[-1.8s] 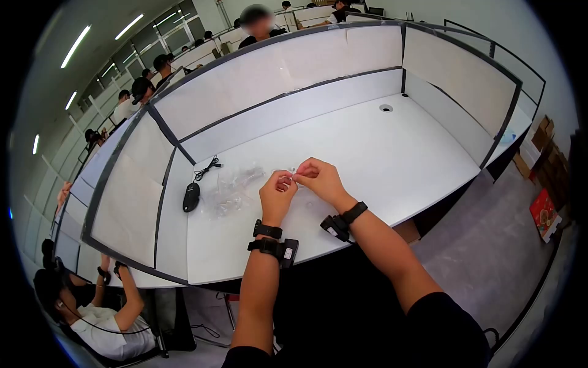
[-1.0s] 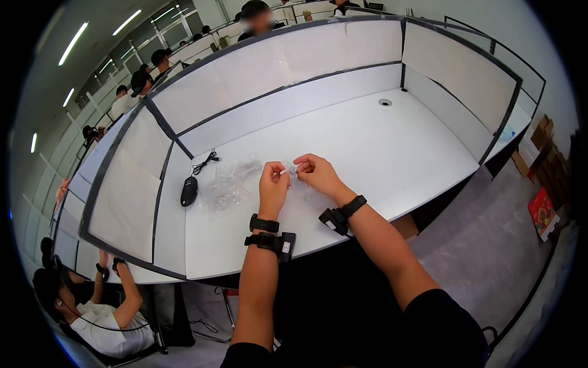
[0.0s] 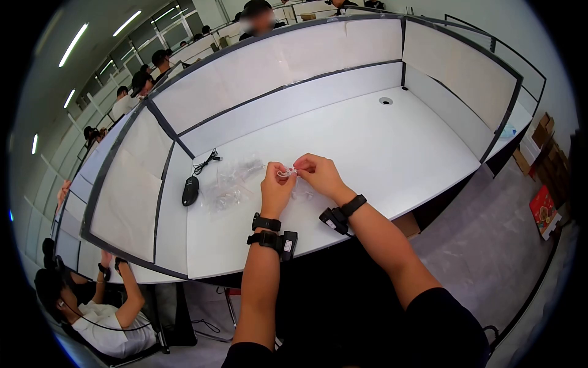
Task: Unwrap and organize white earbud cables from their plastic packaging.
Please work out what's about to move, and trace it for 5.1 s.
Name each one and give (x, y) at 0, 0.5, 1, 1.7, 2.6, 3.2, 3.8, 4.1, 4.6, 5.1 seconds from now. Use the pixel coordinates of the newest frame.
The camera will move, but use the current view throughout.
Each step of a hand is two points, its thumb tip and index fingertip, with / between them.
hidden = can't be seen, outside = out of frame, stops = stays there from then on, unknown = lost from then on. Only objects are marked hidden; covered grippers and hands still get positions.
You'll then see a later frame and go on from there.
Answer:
white earbud cable bundle: (289, 172) (291, 172) (292, 176) (283, 166) (281, 168) (287, 168) (282, 159) (279, 159) (282, 160) (286, 160)
left hand: (294, 174)/(284, 171) (294, 175)/(284, 169) (298, 180)/(290, 168) (279, 167)/(274, 163) (270, 164)/(276, 164) (276, 167)/(282, 167) (278, 163)/(286, 166) (271, 161)/(285, 169) (273, 161)/(287, 173) (278, 163)/(288, 165)
right hand: (300, 172)/(298, 166) (302, 167)/(303, 162) (300, 168)/(300, 163) (300, 173)/(300, 160) (292, 174)/(298, 145) (300, 167)/(300, 152) (300, 162)/(304, 147) (301, 158)/(309, 150) (297, 164)/(295, 158) (299, 163)/(298, 159)

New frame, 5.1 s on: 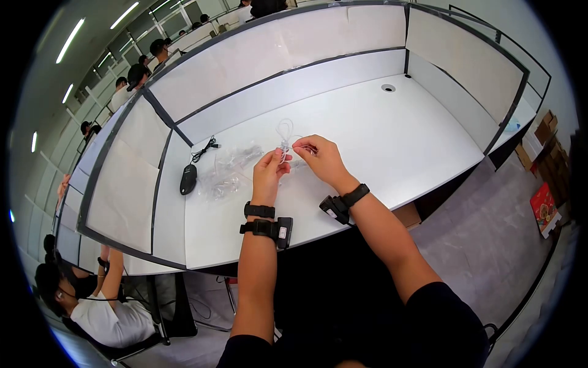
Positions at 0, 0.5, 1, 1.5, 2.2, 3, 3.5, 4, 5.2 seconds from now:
white earbud cable bundle: (285, 146) (293, 148) (294, 155) (295, 159) (289, 160) (291, 154) (295, 154) stops
left hand: (276, 149)/(286, 152) (285, 153)/(291, 159) (285, 159)/(285, 155) (289, 162)/(287, 158) (286, 160)/(285, 158) (285, 155)/(283, 153) (295, 159)/(286, 157) stops
right hand: (298, 149)/(297, 145) (299, 151)/(295, 151) (302, 151)/(294, 149) (303, 151)/(297, 148) (291, 163)/(296, 157) (300, 152)/(303, 151) (301, 154)/(305, 145) (302, 152)/(304, 141) (303, 156)/(304, 155)

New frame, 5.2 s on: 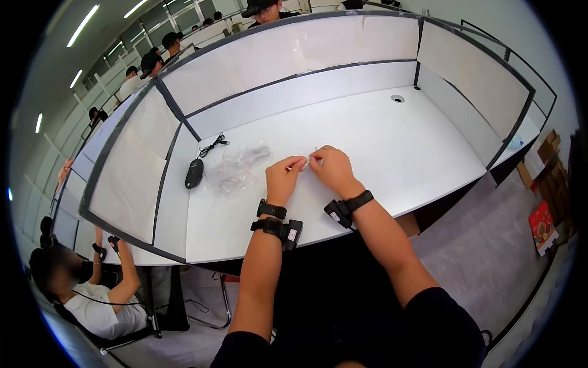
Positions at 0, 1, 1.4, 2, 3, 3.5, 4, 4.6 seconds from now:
left hand: (303, 161)/(303, 159) (303, 160)/(303, 159) (297, 156)/(301, 157) (302, 159)/(302, 155) (302, 157)/(303, 154) (288, 151)/(292, 149) (288, 152)/(294, 150) (289, 154)/(297, 162)
right hand: (313, 159)/(314, 158) (313, 161)/(316, 161) (312, 156)/(314, 157) (310, 162)/(317, 162) (314, 155)/(317, 152) (312, 152)/(312, 154) (309, 153)/(312, 153) (316, 146)/(317, 150)

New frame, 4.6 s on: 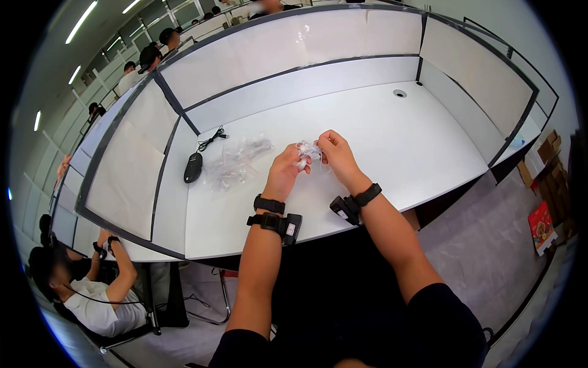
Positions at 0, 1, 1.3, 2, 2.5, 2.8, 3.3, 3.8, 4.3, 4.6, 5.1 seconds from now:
white earbud cable bundle: (309, 152) (305, 150) (296, 150) (298, 146) (313, 153) (290, 147) (285, 145) (310, 157) (295, 148) (300, 151) (303, 152)
left hand: (291, 148)/(299, 156) (303, 150)/(305, 149) (291, 148)/(302, 145) (295, 150)/(292, 144) (307, 156)/(311, 155) (283, 143)/(295, 147) (277, 145)/(281, 140) (301, 156)/(306, 160) (290, 148)/(293, 146) (293, 150)/(299, 146) (298, 149)/(303, 155)
right hand: (318, 140)/(319, 144) (312, 145)/(312, 143) (322, 144)/(323, 130) (318, 148)/(317, 144) (328, 131)/(328, 135) (318, 138)/(318, 141) (311, 152)/(317, 152) (325, 132)/(332, 135) (309, 148)/(313, 138) (306, 151)/(306, 149) (309, 148)/(311, 148)

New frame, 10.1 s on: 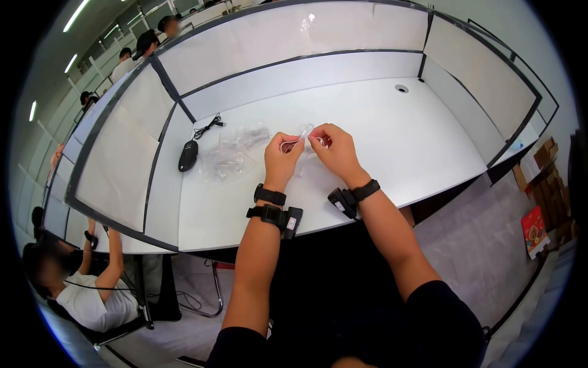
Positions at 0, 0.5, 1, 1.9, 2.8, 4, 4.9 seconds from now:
right hand: (313, 139)/(315, 134) (310, 141)/(311, 137) (309, 139)/(312, 135) (305, 153)/(310, 155) (312, 143)/(316, 138) (316, 139)/(316, 132) (317, 142)/(317, 134)

